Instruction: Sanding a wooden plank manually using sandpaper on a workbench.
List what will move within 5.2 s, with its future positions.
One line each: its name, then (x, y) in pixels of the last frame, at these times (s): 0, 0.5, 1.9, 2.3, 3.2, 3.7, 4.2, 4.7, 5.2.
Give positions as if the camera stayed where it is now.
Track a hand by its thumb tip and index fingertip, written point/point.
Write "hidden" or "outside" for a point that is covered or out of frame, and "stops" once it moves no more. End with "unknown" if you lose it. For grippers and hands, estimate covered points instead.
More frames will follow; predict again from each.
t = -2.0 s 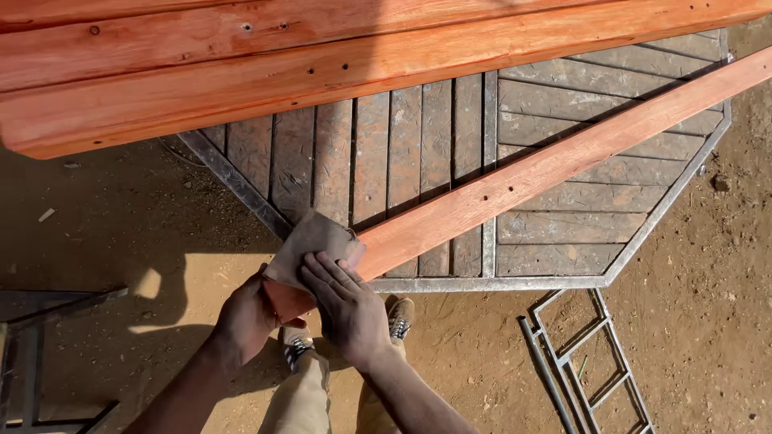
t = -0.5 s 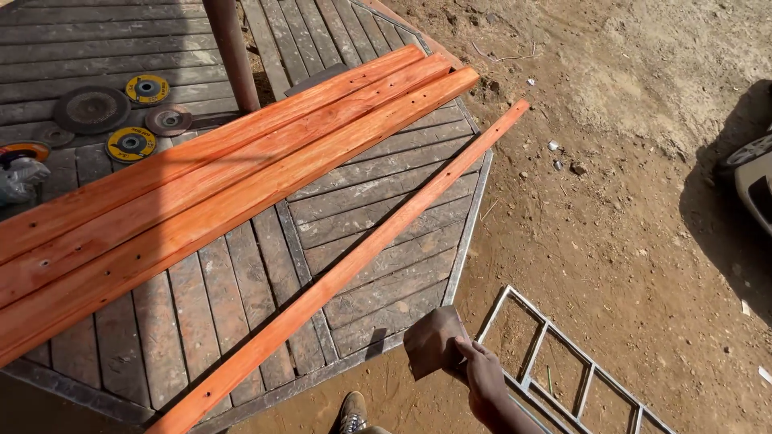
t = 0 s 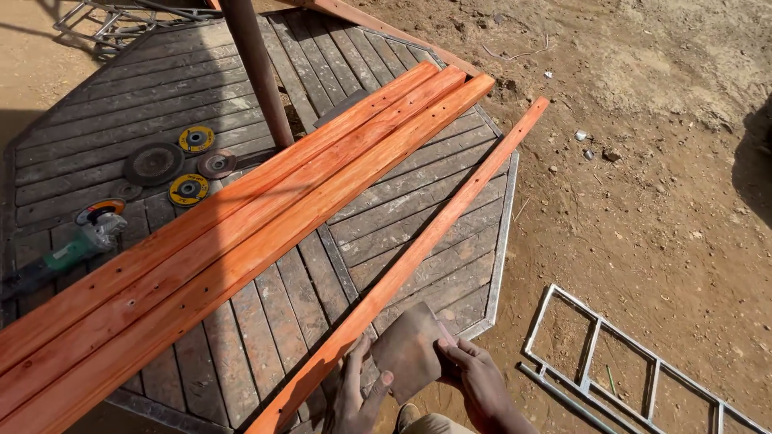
narrow orange wooden plank: (388, 285) (388, 285) (425, 240) (465, 204) (473, 195) (492, 175) (485, 178) (486, 180) (469, 198)
folded brown sandpaper sheet: (411, 350) (484, 346) (594, 184) (538, 110) (541, 98) (505, 144) (507, 142) (505, 143) (519, 122)
left hand: (389, 373)/(370, 342) (476, 362)/(467, 342) (482, 202)/(458, 182) (479, 197)/(457, 187) (473, 194)/(462, 186) (471, 191)/(462, 184) (472, 189)/(460, 182) (466, 203)/(456, 190) (466, 196)/(458, 187)
right hand: (440, 344)/(446, 353) (498, 340)/(482, 362) (598, 178)/(595, 183) (547, 120)/(539, 101) (540, 112)/(527, 100) (512, 150)/(499, 136) (517, 146)/(502, 138) (513, 149)/(500, 136) (522, 131)/(511, 121)

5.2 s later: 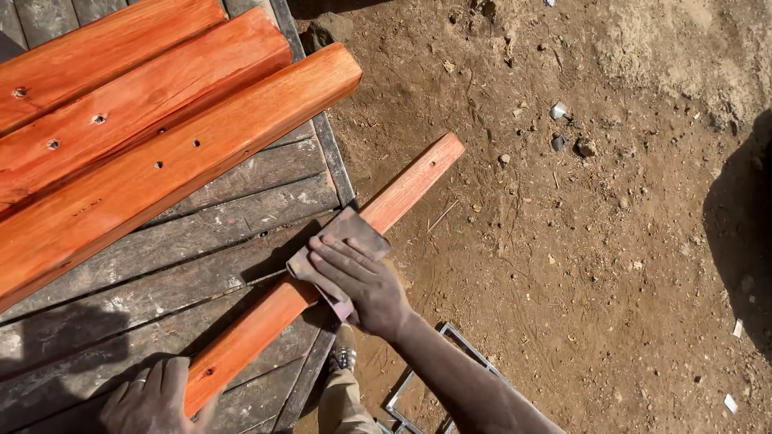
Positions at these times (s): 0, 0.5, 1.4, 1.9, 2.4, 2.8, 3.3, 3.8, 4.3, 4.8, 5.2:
narrow orange wooden plank: (275, 313) (282, 310) outside outside outside outside outside outside outside outside outside
folded brown sandpaper sheet: (339, 257) (368, 238) (247, 365) outside (200, 388) outside (228, 387) (202, 368) (194, 415) outside outside
left hand: (208, 380)/(182, 368) (211, 386)/(181, 368) outside/(101, 419) outside outside outside outside outside outside outside outside
right hand: (336, 284)/(320, 249) (372, 264)/(350, 233) (260, 386)/(226, 361) outside (206, 423)/(156, 386) outside outside/(204, 370) (181, 433)/(174, 368) outside/(152, 402) outside outside

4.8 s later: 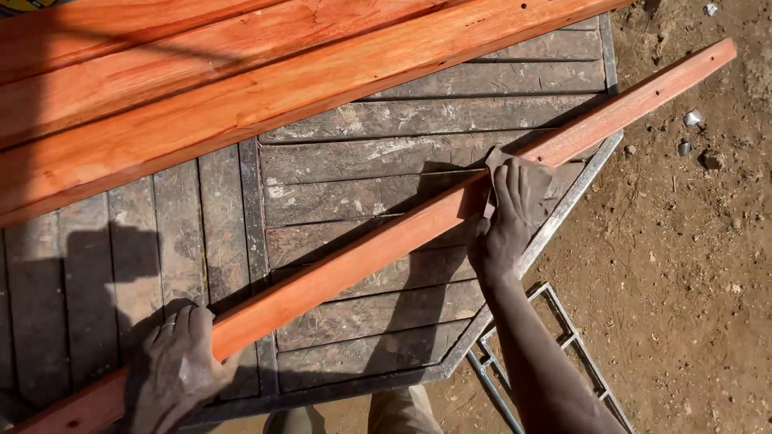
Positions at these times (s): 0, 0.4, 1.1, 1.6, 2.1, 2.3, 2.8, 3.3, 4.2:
narrow orange wooden plank: (344, 265) (298, 297) (317, 285) (324, 262) (299, 282) (266, 307) (244, 347) (358, 241) (328, 270)
folded brown sandpaper sheet: (516, 178) (461, 206) (239, 342) (301, 299) (387, 223) (302, 275) (232, 330) (260, 298) (162, 373)
left hand: (237, 348)/(205, 331) (242, 351)/(205, 316) (225, 349)/(199, 324) (233, 346)/(203, 323) (237, 344)/(207, 320) (242, 342)/(212, 321) (282, 368)/(264, 328) (287, 321)/(251, 301) (172, 400)/(156, 366)
right hand: (471, 226)/(476, 179) (428, 251)/(420, 197) (247, 380)/(243, 327) (285, 348)/(293, 293) (373, 273)/(370, 220) (295, 313)/(291, 265) (229, 404)/(224, 338) (349, 148)/(382, 168) (319, 170)/(363, 193)

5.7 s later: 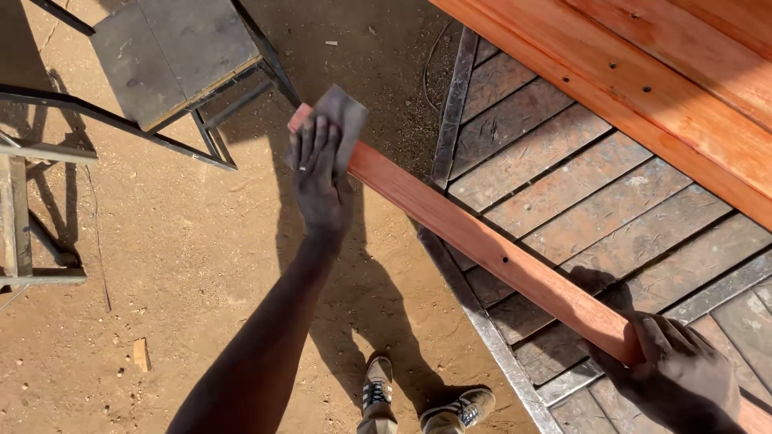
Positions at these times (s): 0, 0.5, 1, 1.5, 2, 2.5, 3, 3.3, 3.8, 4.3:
narrow orange wooden plank: (597, 323) (595, 331) (599, 337) (593, 330) (604, 330) (600, 326) (601, 331) (596, 329) (606, 316) (627, 326)
folded brown sandpaper sheet: (334, 127) (407, 180) (493, 232) (462, 227) (529, 272) (568, 275) (464, 203) (325, 80) (362, 69) (508, 354)
left hand: (341, 170)/(339, 142) (403, 212)/(410, 178) (462, 244)/(476, 216) (453, 259)/(461, 227) (490, 270)/(505, 243) (532, 293)/(548, 258) (446, 226)/(459, 192) (334, 111)/(330, 93) (375, 117)/(367, 99) (498, 367)/(491, 372)
right hand: (591, 348)/(630, 347) (592, 340)/(621, 333) (592, 340)/(625, 327) (585, 337)/(622, 338) (588, 335)/(628, 339) (600, 343)/(630, 320) (596, 339)/(625, 334) (591, 339)/(626, 342) (602, 333)/(634, 343) (607, 343)/(637, 309)

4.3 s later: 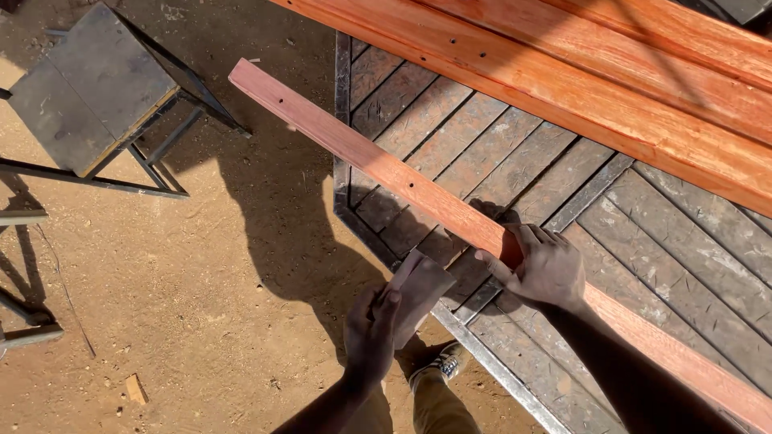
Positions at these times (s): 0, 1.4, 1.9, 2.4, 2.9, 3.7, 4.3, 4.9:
narrow orange wooden plank: (501, 245) (539, 263) (535, 255) (533, 243) (528, 255) (539, 257) (526, 253) (534, 283)
folded brown sandpaper sheet: (414, 289) (594, 296) (662, 287) (514, 295) (503, 322) (505, 236) (459, 222) (534, 262)
left hand: (395, 298)/(396, 305) (387, 130)/(362, 133) (383, 127)/(361, 130) (383, 127)/(360, 132) (382, 123)/(361, 129) (383, 120)/(359, 129) (383, 124)/(361, 132) (395, 122)/(378, 129)
right hand: (483, 261)/(510, 230) (642, 284)/(653, 273) (695, 296)/(700, 301) (582, 235)/(584, 258) (530, 310)/(559, 333) (491, 141)/(492, 175) (433, 141)/(447, 164) (473, 187)/(512, 147)

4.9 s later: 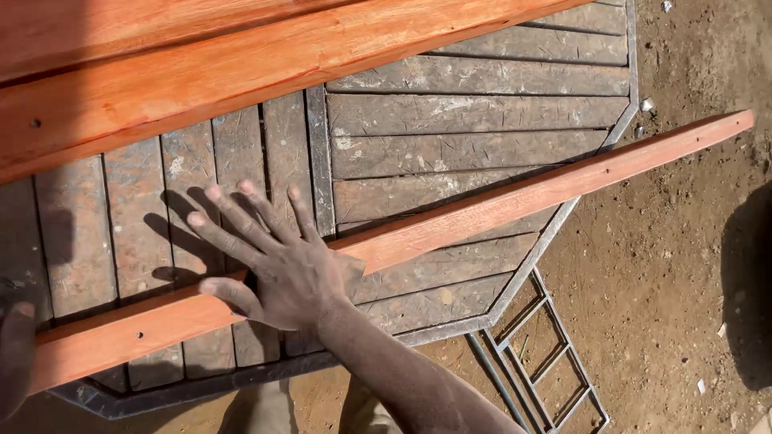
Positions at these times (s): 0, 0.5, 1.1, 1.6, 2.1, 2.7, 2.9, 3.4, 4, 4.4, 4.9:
narrow orange wooden plank: (368, 251) (425, 226) (457, 217) (485, 192) (438, 223) (456, 211) (462, 205) (449, 209) (510, 211) (498, 224) (493, 219)
folded brown sandpaper sheet: (338, 275) (449, 249) (573, 190) (533, 200) (553, 182) (650, 119) (639, 129) (623, 131) (655, 138) (561, 195) (626, 140)
left hand: (60, 274)/(49, 299) (284, 280)/(255, 252) (460, 238)/(451, 211) (444, 258)/(409, 192) (428, 253)/(419, 219) (431, 257)/(414, 210) (435, 246)/(421, 204) (442, 239)/(412, 211) (514, 240)/(489, 209) (496, 253)/(480, 198) (493, 251)/(476, 203)
right hand: (206, 289)/(195, 217) (366, 234)/(365, 173) (517, 144)/(525, 98) (484, 157)/(476, 115) (491, 154)/(489, 110) (630, 63)/(653, 21) (591, 79)/(614, 31) (574, 84)/(599, 33) (633, 82)/(661, 47) (549, 157)/(536, 126) (610, 101)/(593, 102)

